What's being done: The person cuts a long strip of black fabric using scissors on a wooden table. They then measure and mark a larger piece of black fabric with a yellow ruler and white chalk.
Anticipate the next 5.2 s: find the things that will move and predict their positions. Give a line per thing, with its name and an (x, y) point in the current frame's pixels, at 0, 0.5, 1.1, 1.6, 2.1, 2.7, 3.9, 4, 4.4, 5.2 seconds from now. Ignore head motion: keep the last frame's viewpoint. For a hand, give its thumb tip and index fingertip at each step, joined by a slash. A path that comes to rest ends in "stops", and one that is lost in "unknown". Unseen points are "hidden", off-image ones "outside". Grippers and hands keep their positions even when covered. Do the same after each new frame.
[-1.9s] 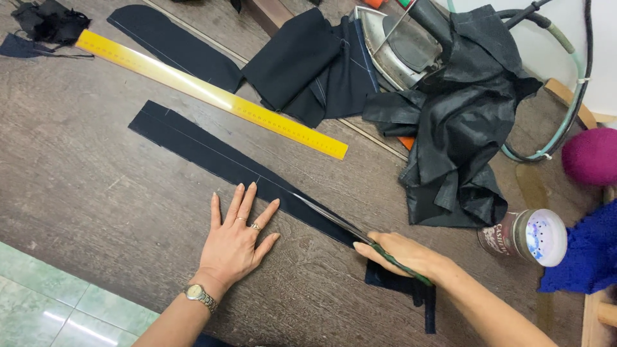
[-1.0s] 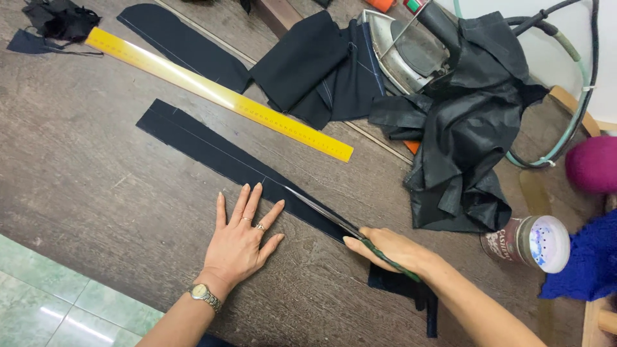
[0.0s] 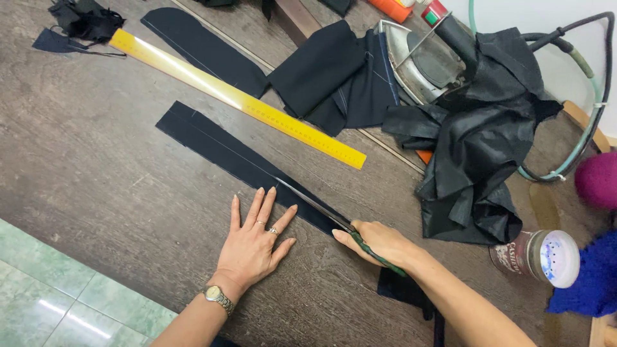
green-handled scissors: (343, 225) (344, 224) (328, 213) (327, 213) (307, 204) (304, 202) (274, 183) (273, 183) (264, 177) (246, 164)
left hand: (294, 240)/(298, 207) (293, 240)/(296, 206) (293, 240)/(295, 205) (218, 169)/(192, 129) (222, 169)/(200, 128) (222, 168)/(190, 125) (224, 168)/(183, 126) (224, 169)/(183, 125) (225, 169)/(180, 124) (226, 169)/(178, 125)
right hand: (337, 230)/(357, 247) (335, 231)/(359, 247) (315, 220)/(340, 238) (322, 223)/(339, 228) (301, 211)/(319, 220) (296, 211)/(319, 218) (264, 185)/(284, 202) (262, 185)/(284, 205) (254, 179)/(278, 197) (233, 165)/(263, 187)

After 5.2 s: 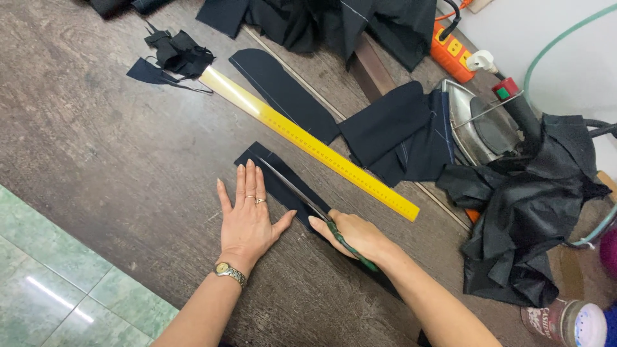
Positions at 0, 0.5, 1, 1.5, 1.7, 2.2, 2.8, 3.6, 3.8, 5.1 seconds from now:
green-handled scissors: (321, 214) (319, 213) (309, 204) (349, 218) (402, 265) (429, 319) (433, 342) outside outside (330, 340)
black fabric strip: (307, 214) (305, 213) (298, 207) (313, 219) (319, 224) stops
narrow black fabric offcut: hidden hidden hidden (319, 191) (319, 191) (365, 229) (362, 119) hidden hidden hidden
dark fabric scrap with thin tails: (432, 339) (432, 339) (432, 339) (432, 339) (432, 339) (432, 339) (432, 339) outside (454, 340) hidden
left hand: (296, 213)/(259, 167) (297, 213)/(259, 167) (296, 212)/(258, 167) (294, 211)/(257, 166) (299, 202)/(293, 181) (330, 206)/(325, 204) (286, 58)/(276, 73) outside/(463, 334) (441, 335)/(443, 326) (274, 167)/(273, 158)
right hand: (312, 216)/(331, 236) (311, 213)/(330, 234) (306, 206)/(320, 222) (342, 222)/(357, 245) (388, 266)/(405, 288) (420, 341)/(408, 334) outside outside unknown

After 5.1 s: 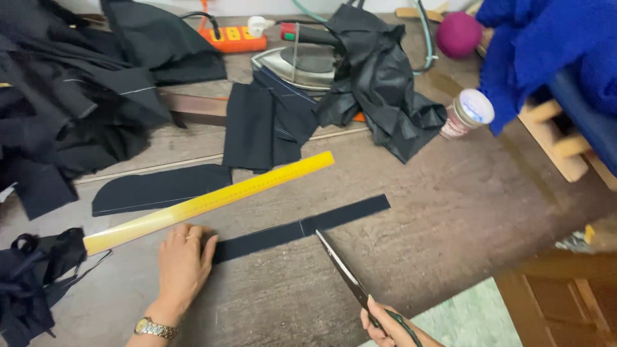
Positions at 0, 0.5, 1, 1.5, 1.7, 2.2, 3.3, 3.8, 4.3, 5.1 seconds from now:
green-handled scissors: (359, 291) (329, 284) (319, 277) (320, 276) (319, 276) (321, 277) (431, 205) (424, 191) stops
black fabric strip: (289, 232) (289, 231) (287, 232) (288, 232) (286, 232) (287, 232) (342, 217) (342, 217) (351, 213) (247, 247)
black fabric strip: hidden hidden hidden hidden hidden hidden (257, 242) (247, 248) (254, 245) (177, 332)
left hand: (213, 241)/(207, 236) (206, 247)/(198, 248) (233, 243)/(229, 243) (233, 243)/(229, 243) (233, 242)/(229, 243) (234, 242)/(230, 243) (232, 241)/(226, 243) (271, 221)/(268, 223) (322, 226)/(316, 221) outside
right hand: (366, 296)/(364, 327) (335, 296)/(334, 320) (322, 285)/(321, 311) (321, 284)/(325, 310) (319, 285)/(325, 311) (320, 283)/(336, 309) (428, 228)/(440, 212) (401, 205)/(403, 196) (378, 209)/(383, 209) (290, 236)/(296, 225)

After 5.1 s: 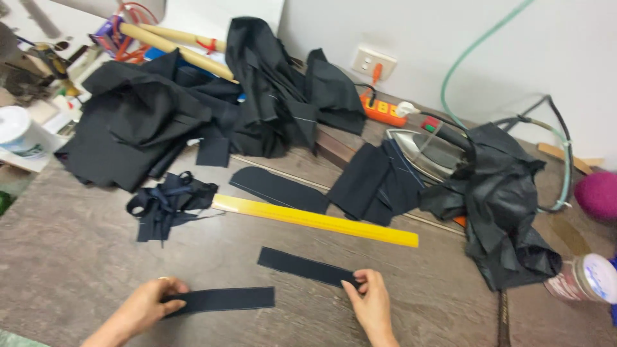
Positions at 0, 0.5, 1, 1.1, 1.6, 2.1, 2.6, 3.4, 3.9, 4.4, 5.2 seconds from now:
black fabric strip: (308, 269) (308, 266) (303, 262) (302, 262) (284, 249) (255, 237) (250, 224) (238, 210) (277, 195) stops
black fabric strip: (220, 300) (104, 275) (46, 240) stops
bunch of black fabric scraps: (169, 202) (169, 202) (169, 202) (169, 202) (169, 202) (169, 202) (188, 199) (175, 222) (182, 216) (233, 236) (228, 236)
small square black fabric piece: (213, 151) (213, 151) (213, 151) (216, 151) (254, 198) (297, 251) stops
left hand: (183, 305)/(186, 295) (60, 268)/(62, 257) (189, 171)/(185, 167) (212, 168)/(205, 158) (246, 190)/(248, 188) (212, 226)/(191, 179) (200, 207)/(191, 202) (189, 233)/(183, 218) (197, 201)/(184, 213) (244, 212)/(251, 207) (238, 216)/(242, 247)
right hand: (346, 283)/(355, 278) (350, 279)/(372, 276) (352, 282)/(366, 291) (352, 283)/(364, 292) (343, 277)/(350, 285) (332, 271)/(337, 281) (333, 271)/(335, 279) (334, 271)/(335, 280) (340, 259)/(342, 258) (233, 250)/(240, 241) (238, 262)/(236, 252)

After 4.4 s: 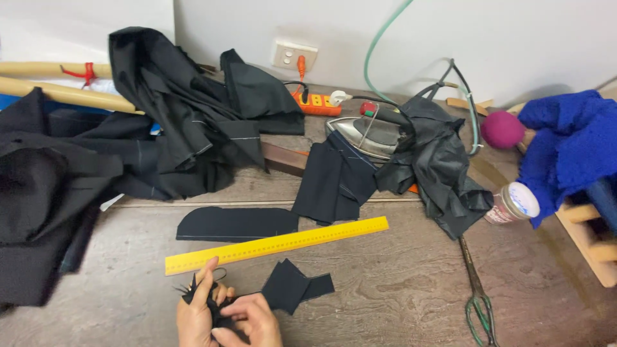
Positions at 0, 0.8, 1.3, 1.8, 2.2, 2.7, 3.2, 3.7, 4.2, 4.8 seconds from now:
black fabric strip: (310, 287) (310, 287) (310, 287) (279, 303) (243, 287) (115, 215) (115, 215) (115, 215) (115, 215) hidden
bunch of black fabric scraps: (210, 307) (205, 308) (195, 309) (146, 292) (102, 277) (42, 256) (48, 325) outside (259, 317) (401, 279)
small square black fabric piece: (285, 286) (285, 286) (285, 286) (290, 291) (234, 289) (88, 237) (88, 237) (88, 237) hidden hidden
left hand: (213, 273)/(218, 262) (206, 279)/(224, 313) (213, 288)/(217, 307) (268, 316)/(270, 292) (205, 308)/(213, 284) (73, 248)/(65, 235) (61, 262)/(70, 305) (114, 328)/outside (265, 301)/(261, 318) (385, 273)/(389, 271)
right hand: (219, 327)/(223, 312) (230, 337)/(222, 323) (358, 302)/(353, 301) (331, 282)/(327, 282) (332, 285)/(325, 293) (332, 287)/(325, 295) (332, 287)/(325, 297) (331, 293)/(327, 303) (423, 285)/(419, 283) (452, 188)/(471, 173)

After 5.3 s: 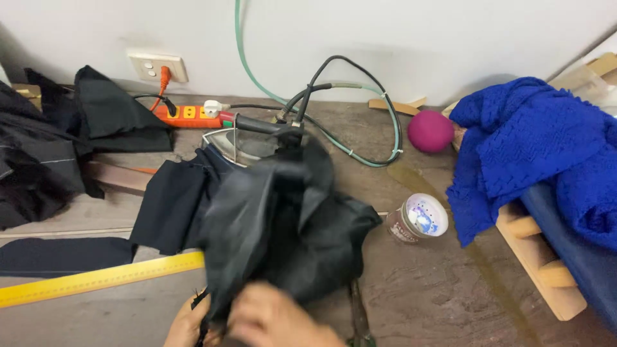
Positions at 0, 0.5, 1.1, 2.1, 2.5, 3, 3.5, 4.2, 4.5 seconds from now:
green-handled scissors: (359, 318) (361, 331) (392, 267) (411, 264) (419, 263) stops
bunch of black fabric scraps: (200, 308) outside hidden hidden hidden hidden (239, 235) outside outside
large shiny black fabric: (284, 236) (258, 285) (266, 279) (244, 259) (219, 271) (231, 287) (245, 285) (163, 281) (163, 332)
left hand: (216, 289)/(216, 311) outside (198, 335)/(187, 299) (44, 301)/(50, 289) (24, 321)/(26, 302) (217, 268)/(217, 258) (248, 216)/(247, 222) outside outside
right hand: (231, 328)/(235, 329) (356, 326)/(369, 308) (393, 271)/(390, 255) (362, 195)/(359, 194) (386, 285)/(384, 282) (382, 339)/(387, 327) outside/(383, 337) outside/(307, 336) (270, 346)/(250, 339)

